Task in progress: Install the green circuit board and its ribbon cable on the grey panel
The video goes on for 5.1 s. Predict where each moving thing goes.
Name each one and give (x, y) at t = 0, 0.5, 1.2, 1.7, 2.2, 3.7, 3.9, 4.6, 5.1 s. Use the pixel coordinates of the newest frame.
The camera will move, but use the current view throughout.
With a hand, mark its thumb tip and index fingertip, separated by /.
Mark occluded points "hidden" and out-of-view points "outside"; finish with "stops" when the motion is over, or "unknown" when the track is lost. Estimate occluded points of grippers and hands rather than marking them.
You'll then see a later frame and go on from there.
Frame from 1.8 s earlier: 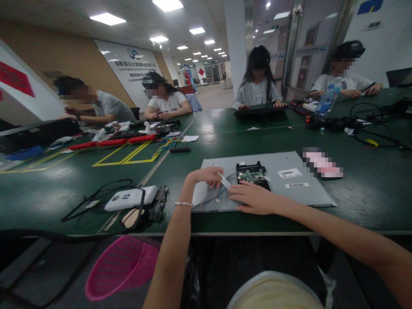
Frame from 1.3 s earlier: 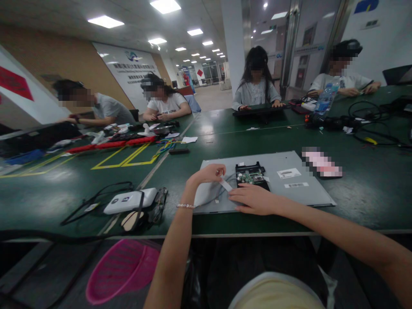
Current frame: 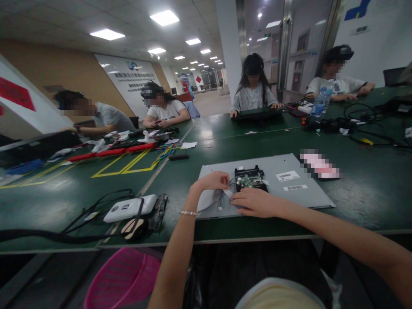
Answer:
white flat ribbon cable: (228, 192) (228, 194) (227, 194) (228, 194) (228, 194) (228, 193) (228, 191) (221, 186) (221, 189)
left hand: (229, 189)/(227, 186) (229, 192)/(228, 187) (230, 192)/(227, 187) (230, 192)/(228, 187) (230, 191)/(228, 187) (227, 190)/(226, 183) (226, 191)/(221, 188) (216, 185)/(216, 185) (216, 185)/(218, 185)
right hand: (239, 213)/(231, 207) (244, 192)/(238, 190) (267, 183)/(259, 180) (268, 183)/(260, 179) (270, 180)/(262, 176) (252, 192)/(244, 182) stops

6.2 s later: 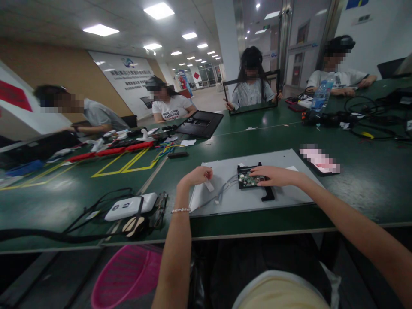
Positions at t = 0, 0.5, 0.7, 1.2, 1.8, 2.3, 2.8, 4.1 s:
left hand: (205, 180)/(210, 180) (204, 180)/(209, 180) (205, 180)/(209, 180) (215, 172)/(219, 170) (246, 182)/(245, 166) (246, 180)/(245, 165) (246, 180)/(243, 162) (243, 189)/(242, 162)
right hand: (259, 186)/(249, 176) (259, 186)/(249, 176) (259, 185)/(250, 176) (257, 185)/(248, 176) (256, 186)/(247, 176) (255, 186)/(247, 175) (256, 186)/(248, 175) (242, 167)/(238, 167)

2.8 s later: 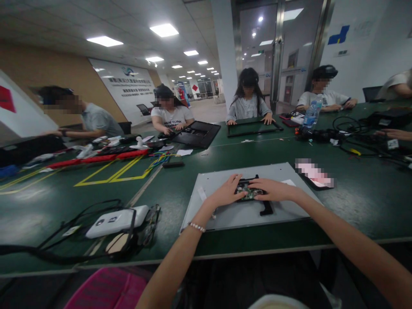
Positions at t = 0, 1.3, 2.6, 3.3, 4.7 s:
left hand: (246, 194)/(243, 175) (243, 203)/(242, 175) stops
right hand: (256, 200)/(247, 188) (241, 180)/(237, 179) (243, 178)/(241, 179) stops

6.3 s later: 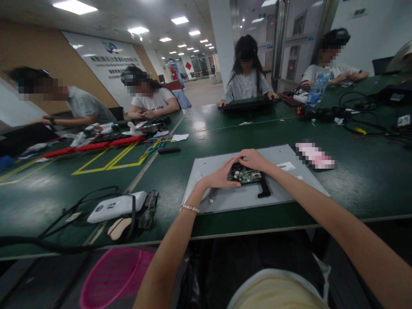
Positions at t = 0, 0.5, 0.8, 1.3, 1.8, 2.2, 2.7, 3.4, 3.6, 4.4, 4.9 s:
right hand: (240, 159)/(238, 161) (240, 161)/(239, 163) (240, 156)/(239, 160) (272, 157)/(269, 157) (274, 168)/(269, 166) (273, 167)/(267, 164) (266, 174)/(263, 175) (263, 173)/(260, 172) (263, 173)/(260, 173) (262, 165)/(258, 166) (259, 163)/(255, 165)

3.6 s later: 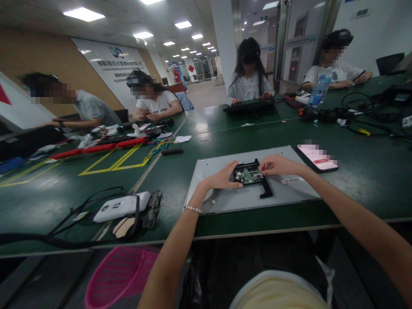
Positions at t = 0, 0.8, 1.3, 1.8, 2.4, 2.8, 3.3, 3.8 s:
white flat ribbon cable: hidden (206, 186) (206, 186) (209, 180) (206, 182) (207, 183) (217, 183) (223, 185)
left hand: (241, 187)/(240, 161) (228, 166)/(226, 151) (218, 167)/(213, 170) (207, 183)/(211, 178) (203, 178)/(203, 176) (198, 181)/(202, 178) (211, 183)/(214, 179) (214, 185)/(220, 185)
right hand: (265, 174)/(261, 174) (263, 166)/(259, 167) (260, 164)/(257, 166) (260, 166)/(256, 168) (257, 170)/(252, 171) (254, 174)/(250, 175) (251, 180)/(246, 180) (245, 190)/(233, 184)

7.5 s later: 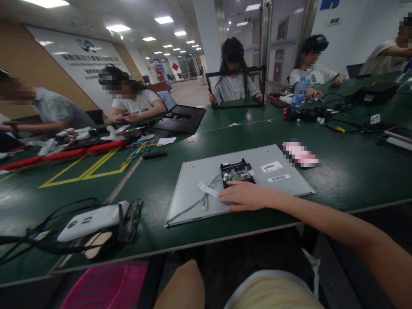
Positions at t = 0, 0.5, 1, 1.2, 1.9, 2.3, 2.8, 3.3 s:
right hand: (228, 212)/(221, 204) (228, 212)/(220, 204) (229, 205)/(220, 200) (231, 190)/(224, 189) (247, 165)/(243, 165) (247, 166)/(243, 166) (259, 160)/(257, 160) (255, 176)/(253, 173)

